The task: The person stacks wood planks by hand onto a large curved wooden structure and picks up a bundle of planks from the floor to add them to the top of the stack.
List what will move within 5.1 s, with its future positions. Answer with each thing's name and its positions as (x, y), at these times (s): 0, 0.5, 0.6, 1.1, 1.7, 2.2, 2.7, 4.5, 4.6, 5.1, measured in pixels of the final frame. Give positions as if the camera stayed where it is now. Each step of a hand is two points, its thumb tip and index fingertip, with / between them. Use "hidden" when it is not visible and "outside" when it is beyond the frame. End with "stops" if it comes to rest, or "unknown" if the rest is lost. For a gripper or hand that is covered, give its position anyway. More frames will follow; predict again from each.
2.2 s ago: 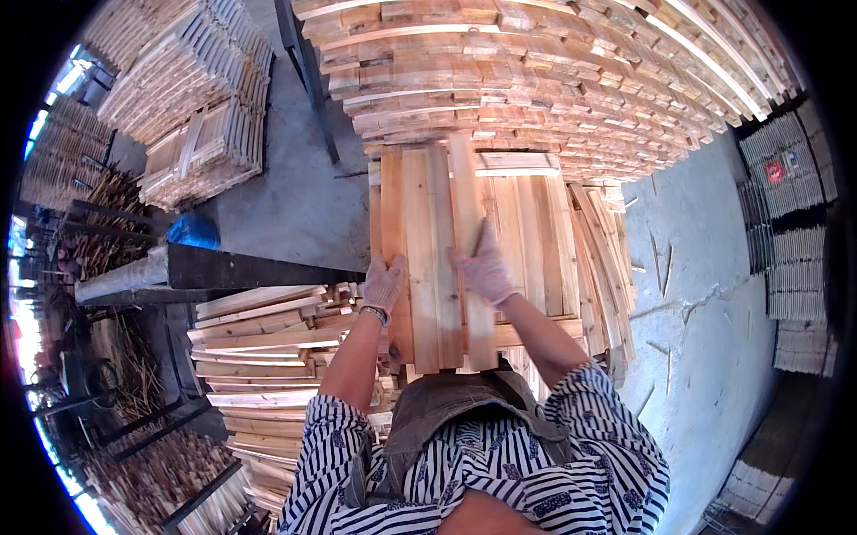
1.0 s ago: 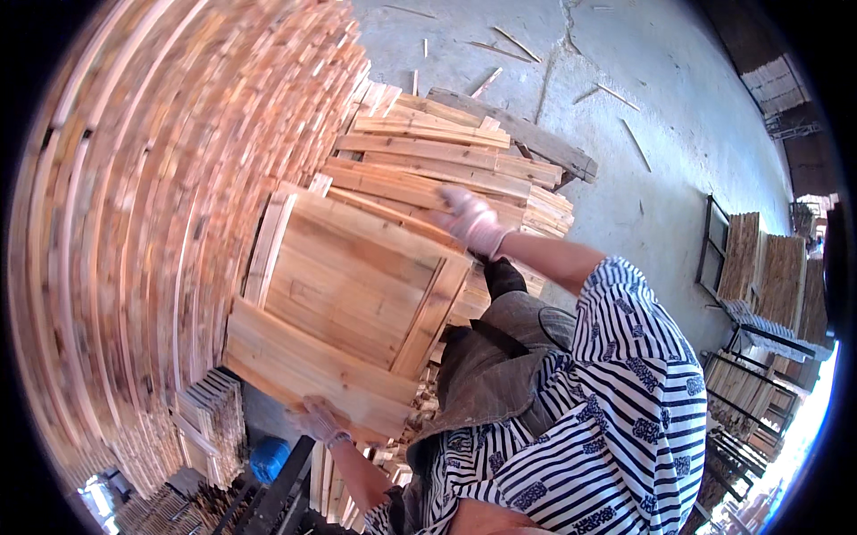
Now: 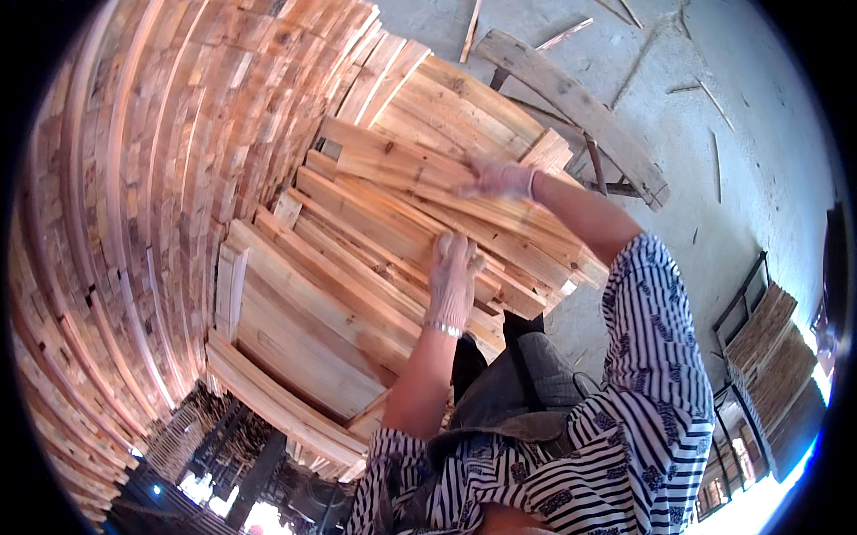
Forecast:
bundle of wooden planks: (449, 187) (445, 212) (446, 216) (424, 269) outside (213, 383) (326, 346) (302, 382) (311, 362) (311, 368)
left hand: (459, 235)/(454, 231) (464, 196)/(459, 201) (471, 211)/(451, 213) (471, 320)/(445, 288) outside/(158, 511) (297, 438)/(253, 389) (319, 397)/(325, 370) (313, 411)/(285, 394) (303, 394)/(276, 384) (304, 382)/(282, 373)
right hand: (451, 186)/(456, 156) (442, 192)/(462, 179) (447, 218)/(457, 191) (476, 293)/(471, 258) outside/(159, 519) (282, 451)/(244, 404) (320, 358)/(306, 309) (306, 405)/(294, 354) (302, 385)/(305, 329) (306, 385)/(283, 341)

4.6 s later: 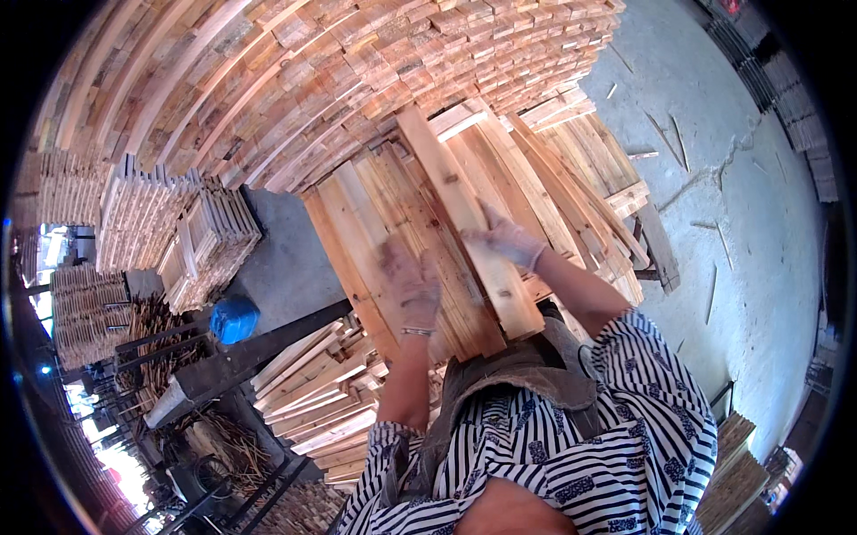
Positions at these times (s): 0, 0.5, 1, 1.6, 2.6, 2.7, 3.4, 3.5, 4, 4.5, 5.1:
bundle of wooden planks: (569, 194) (569, 194) (569, 194) (543, 193) (585, 212) (586, 197) (439, 116) (389, 180) (404, 229) (420, 260) (424, 264)
thin wooden strip: hidden hidden hidden hidden hidden hidden hidden hidden hidden (511, 179) (536, 195)
left hand: (434, 256)/(404, 237) (423, 257)/(397, 242) (422, 260)/(398, 246) (559, 196)/(532, 212) (593, 208)/(574, 209) (593, 204)/(574, 197) (481, 224)/(386, 167) (450, 259)/(388, 216) (373, 261)/(368, 243) (389, 275)/(391, 266) (393, 279)/(397, 268)
right hand: (458, 236)/(474, 201) (467, 234)/(477, 184) (482, 213)/(492, 185) (564, 182)/(562, 189) (601, 200)/(589, 182) (606, 192)/(595, 173) (499, 209)/(491, 112) (467, 249)/(463, 164) (430, 221)/(435, 205) (509, 183)/(511, 178) (534, 189)/(534, 160)

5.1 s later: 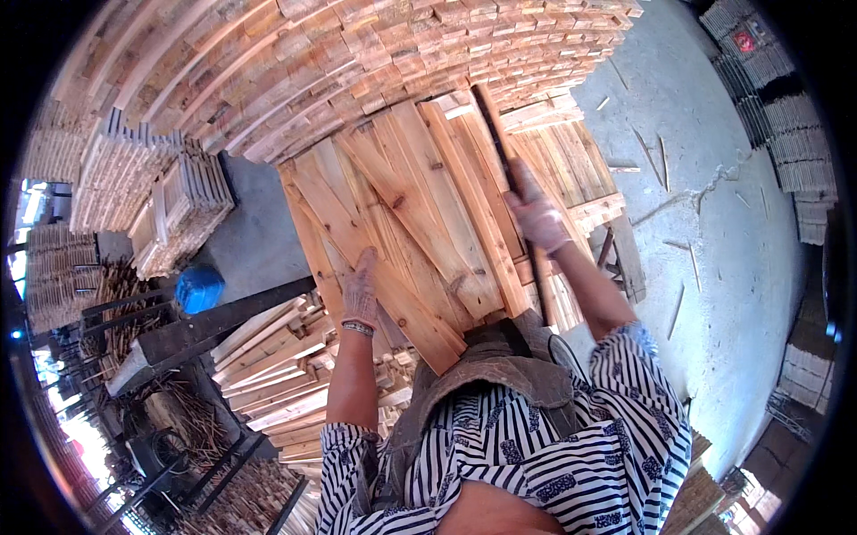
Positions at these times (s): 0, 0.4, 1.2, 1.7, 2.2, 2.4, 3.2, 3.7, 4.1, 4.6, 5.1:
bundle of wooden planks: (395, 247) (399, 244) (414, 228) (428, 225) (462, 209) (469, 197) (468, 206) stops
thin wooden strip: (516, 194) (650, 200) stops
reddish wooden plank: hidden hidden hidden hidden hidden hidden (561, 203) (519, 184) (506, 184) (514, 178) (509, 178)
left hand: (362, 259)/(367, 248) (367, 257)/(374, 243) (355, 255)/(363, 244) (414, 229)/(409, 216) (430, 244)/(392, 218) (428, 236)/(388, 211) (418, 251)/(379, 220) (430, 245)/(389, 219) (419, 245)/(390, 221) (317, 311)/(335, 309) (324, 315)/(315, 305)
right hand: (515, 188)/(520, 160) (494, 186)/(513, 160) (474, 211)/(475, 179) (453, 225)/(460, 195) (478, 198)/(498, 181) (487, 202)/(509, 167) (553, 207)/(564, 181) (501, 184)/(505, 157) (505, 184)/(511, 159) (513, 185)/(522, 167) (498, 185)/(512, 161)

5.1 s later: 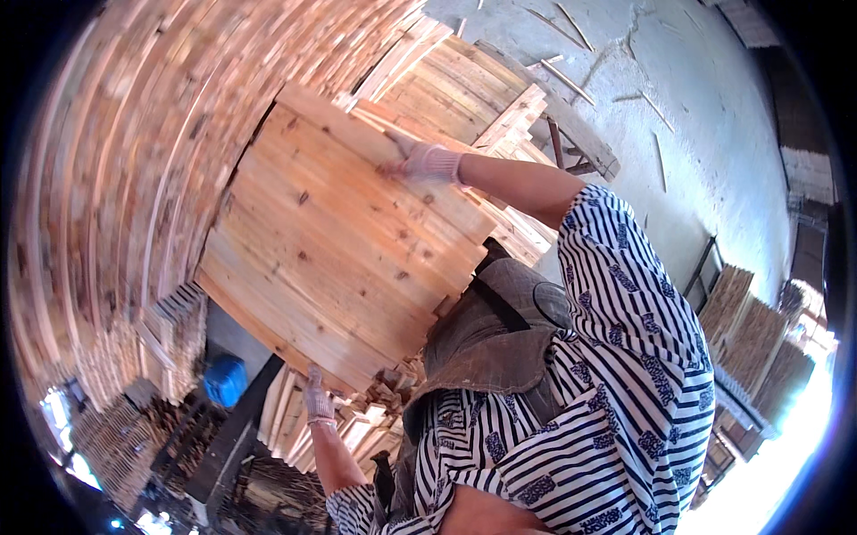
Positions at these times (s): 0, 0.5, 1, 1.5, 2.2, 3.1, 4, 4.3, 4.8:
reddish wooden plank: (388, 154) (404, 161) stops
small bundle of planks: hidden (429, 145) (426, 157) (473, 139) (129, 188) (258, 192) (258, 188) stops
short narrow plank: hidden hidden hidden hidden (260, 149) (544, 145) (549, 159) (557, 199) (453, 191)
left hand: (311, 364)/(302, 356) (401, 180)/(372, 149) (403, 188)/(373, 156) (405, 188)/(376, 159) (314, 251)/(223, 223) (266, 225)/(222, 200) (267, 196)/(251, 176) (274, 201)/(244, 184) (378, 230)/(355, 209)
right hand: (383, 167)/(391, 129) (456, 155)/(466, 122) (428, 178)/(435, 153) (475, 150)/(479, 129) (317, 295)/(263, 152) (558, 196)/(560, 166) (570, 226)/(570, 212) (561, 228)/(576, 208) (480, 215)/(486, 192)

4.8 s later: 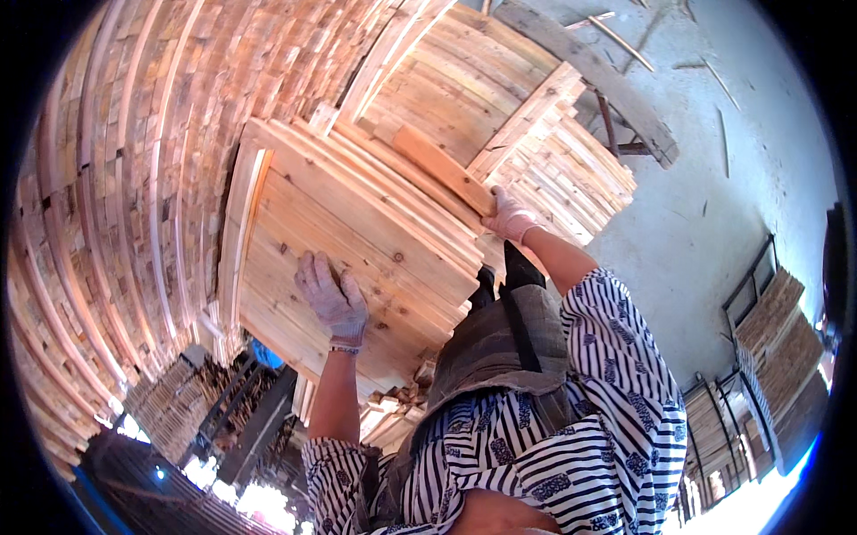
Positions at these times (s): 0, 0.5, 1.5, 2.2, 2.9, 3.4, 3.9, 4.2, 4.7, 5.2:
short narrow plank: (462, 185) (481, 156) hidden (394, 267) (396, 278) (396, 278) (396, 278) (396, 278) hidden hidden
whitish wooden plank: (408, 174) (433, 147) (322, 299) (362, 335) (377, 327) (387, 331) stops
long wooden plank: hidden hidden hidden hidden hidden hidden hidden (391, 178) (410, 177) (424, 150)
left hand: (348, 270)/(322, 253) (377, 265)/(337, 237) (317, 353)/(298, 344) (358, 353)/(333, 353) (360, 343)/(367, 327) (366, 339)/(377, 323) (303, 384)/(302, 375) (352, 302)/(311, 285) (354, 313)/(310, 287) (357, 318)/(311, 292)
right hand: (484, 220)/(494, 190) (512, 252)/(508, 194) (441, 313)/(429, 278) (465, 295)/(461, 264) (352, 104)/(371, 108) (338, 151)/(361, 143) (344, 155)/(356, 165) (352, 127)/(365, 132) (398, 176)/(412, 164) (406, 116)/(405, 92)

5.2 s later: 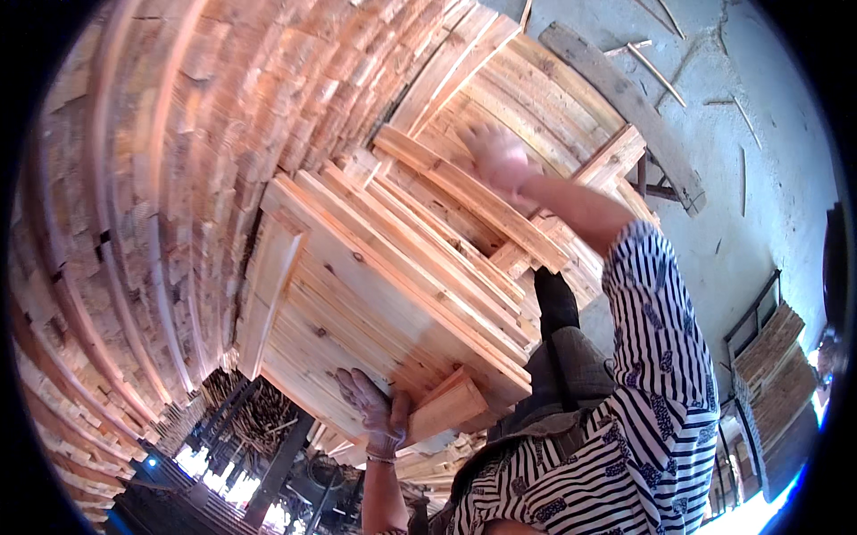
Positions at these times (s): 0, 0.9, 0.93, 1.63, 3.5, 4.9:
left hand: (399, 393)/(351, 370) (394, 400)/(350, 374) (396, 402)/(351, 376) (407, 399)/(358, 376) (468, 401)/(439, 392) (415, 440)/(411, 418)
right hand: (462, 166)/(461, 135) (431, 110)/(418, 99) (433, 112)/(418, 100) (453, 185)/(440, 151) (615, 255)/(607, 240) (303, 361)/(315, 345)

